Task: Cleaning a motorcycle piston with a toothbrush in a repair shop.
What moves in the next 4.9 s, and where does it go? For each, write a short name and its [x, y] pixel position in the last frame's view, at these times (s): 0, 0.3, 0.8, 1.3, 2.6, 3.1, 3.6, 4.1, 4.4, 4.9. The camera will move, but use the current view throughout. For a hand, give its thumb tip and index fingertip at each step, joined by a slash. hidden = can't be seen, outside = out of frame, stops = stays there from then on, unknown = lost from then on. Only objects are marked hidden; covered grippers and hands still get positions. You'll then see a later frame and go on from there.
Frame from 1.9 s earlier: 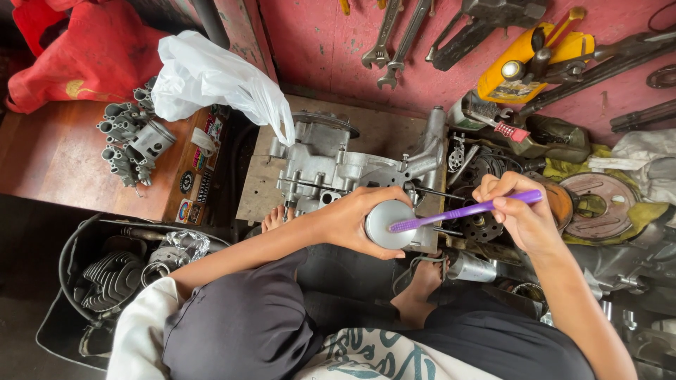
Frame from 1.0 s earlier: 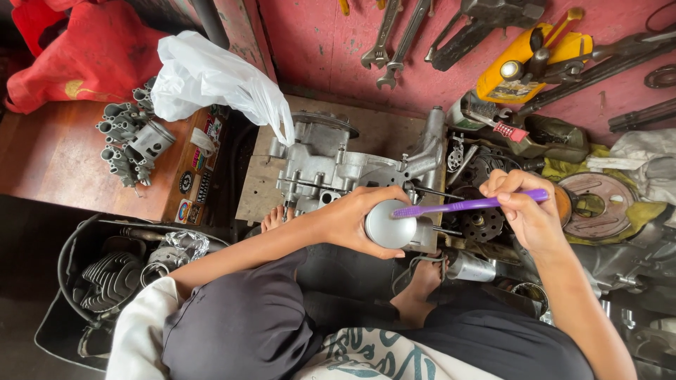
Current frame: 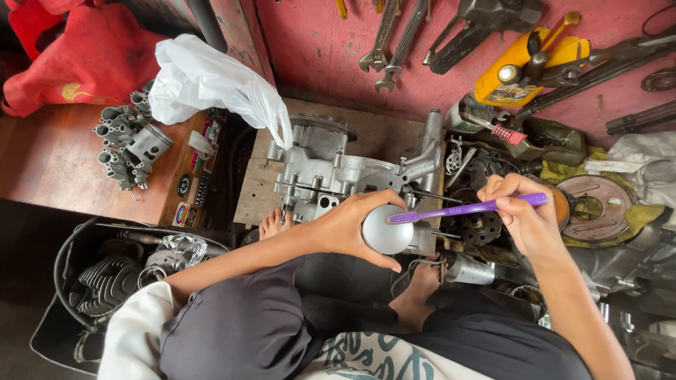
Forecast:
purple toothbrush: [468, 209] [476, 203] [466, 224] [464, 224] [459, 233] [477, 225] [480, 226] [464, 230] [471, 258] [455, 242]
right hand: [498, 198]/[499, 207] [508, 193]/[506, 198] [491, 210]/[487, 212] [493, 212]/[488, 213] [486, 218]/[475, 221] [508, 218]/[498, 219] [510, 216]/[499, 213] [491, 218]/[482, 217] [502, 251]/[494, 249] [482, 233]/[471, 230]

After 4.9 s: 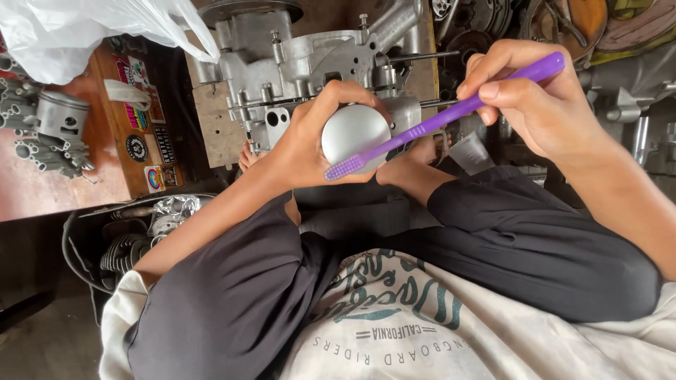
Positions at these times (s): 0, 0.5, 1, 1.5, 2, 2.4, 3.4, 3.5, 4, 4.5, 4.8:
silver piston: [356, 138] [355, 137] [353, 126] [345, 126] [349, 129] [350, 136] [346, 139] [345, 137] [341, 141] [340, 141] [339, 135]
purple toothbrush: [449, 115] [626, 93] [475, 130] [467, 156] [534, 139] [611, 120] [496, 23] [486, 41] [470, 35] [477, 45] [557, 8]
clear plastic cup: [470, 154] [470, 154] [470, 154] [470, 154] [505, 122] [529, 101] [459, 36] [456, 36] [456, 26] [456, 28] [453, 37]
left hand: [386, 168]/[373, 107] [384, 163]/[374, 101] [381, 154]/[372, 88] [377, 152]/[360, 91] [376, 155]/[363, 95] [376, 163]/[365, 103] [378, 167]/[362, 104] [378, 165]/[361, 104] [373, 169]/[357, 104] [372, 167]/[357, 103] [367, 166]/[357, 100]
right hand: [484, 90]/[467, 91] [656, 23]/[608, 36] [315, 94]/[324, 93] [407, 139]/[408, 137] [510, 144]/[508, 144] [583, 103]/[585, 106] [475, 45]/[479, 41] [471, 52]/[471, 44] [455, 44]/[447, 32] [457, 51]/[445, 40] outside

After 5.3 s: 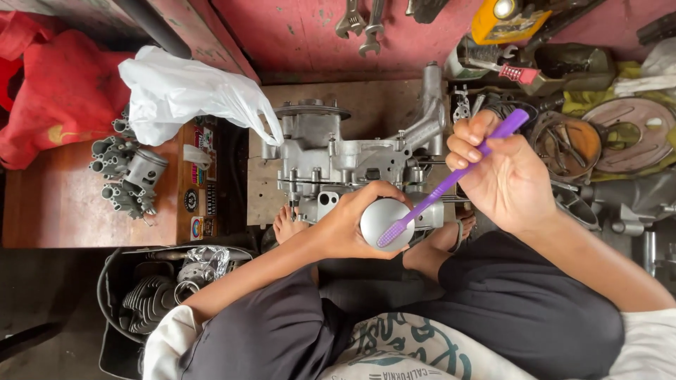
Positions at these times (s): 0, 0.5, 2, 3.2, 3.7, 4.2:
purple toothbrush: [452, 179] [446, 237] [489, 218] [496, 208] [486, 212] [504, 198]
right hand: [487, 140]/[483, 138] [467, 230]/[459, 223] [523, 212]/[522, 208] [530, 203]/[528, 205] [525, 203]/[518, 203] [542, 195]/[537, 193]

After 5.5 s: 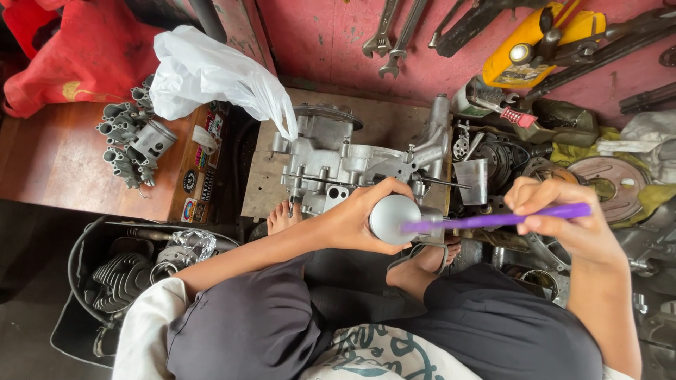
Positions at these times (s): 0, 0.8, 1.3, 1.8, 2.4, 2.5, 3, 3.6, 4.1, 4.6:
purple toothbrush: [494, 220] [490, 220] [490, 216] [501, 213] [492, 219] [490, 215] [502, 197] [484, 220] [491, 210] [491, 209]
right hand: [526, 222]/[522, 216] [523, 222]/[520, 215] [522, 218]/[520, 212] [534, 214]/[528, 210] [522, 218]/[521, 214] [522, 214]/[520, 210] [534, 204]/[531, 199] [517, 218]/[516, 212] [523, 214]/[522, 207] [518, 215]/[520, 208]

